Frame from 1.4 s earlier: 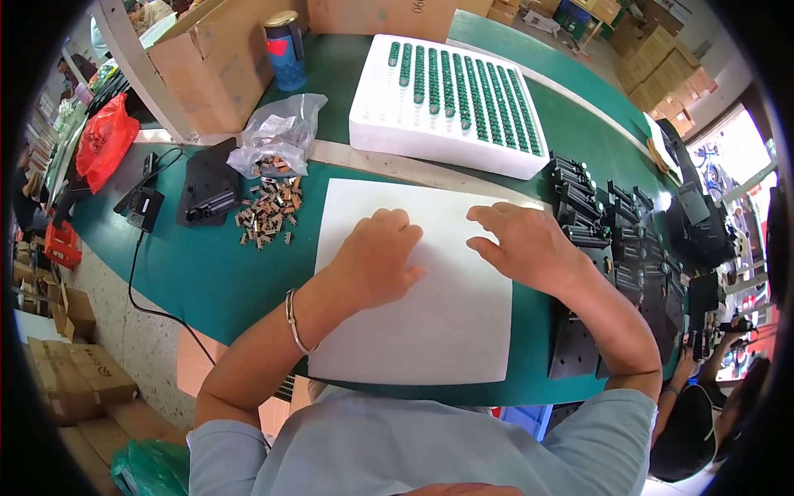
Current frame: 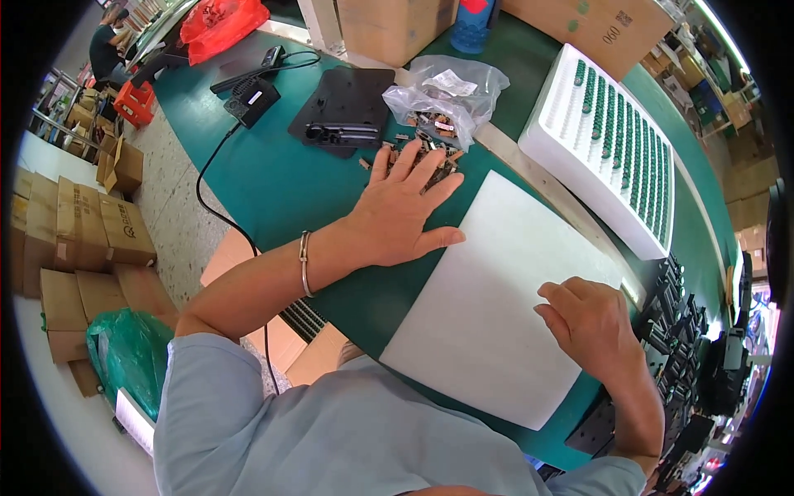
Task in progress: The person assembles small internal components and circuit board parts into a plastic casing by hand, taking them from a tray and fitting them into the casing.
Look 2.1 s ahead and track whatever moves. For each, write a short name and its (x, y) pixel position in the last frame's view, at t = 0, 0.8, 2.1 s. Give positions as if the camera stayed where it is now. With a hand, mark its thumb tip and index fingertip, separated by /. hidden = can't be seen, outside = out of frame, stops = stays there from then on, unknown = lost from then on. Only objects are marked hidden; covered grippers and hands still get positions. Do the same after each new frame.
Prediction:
black plastic casing: (344, 110) (344, 110) (306, 110)
left hand: (453, 236)/(454, 180) (375, 179)/(373, 120) (295, 110)/(283, 88)
right hand: (544, 313)/(550, 297) (537, 328)/(544, 309) (683, 309)/(683, 309)

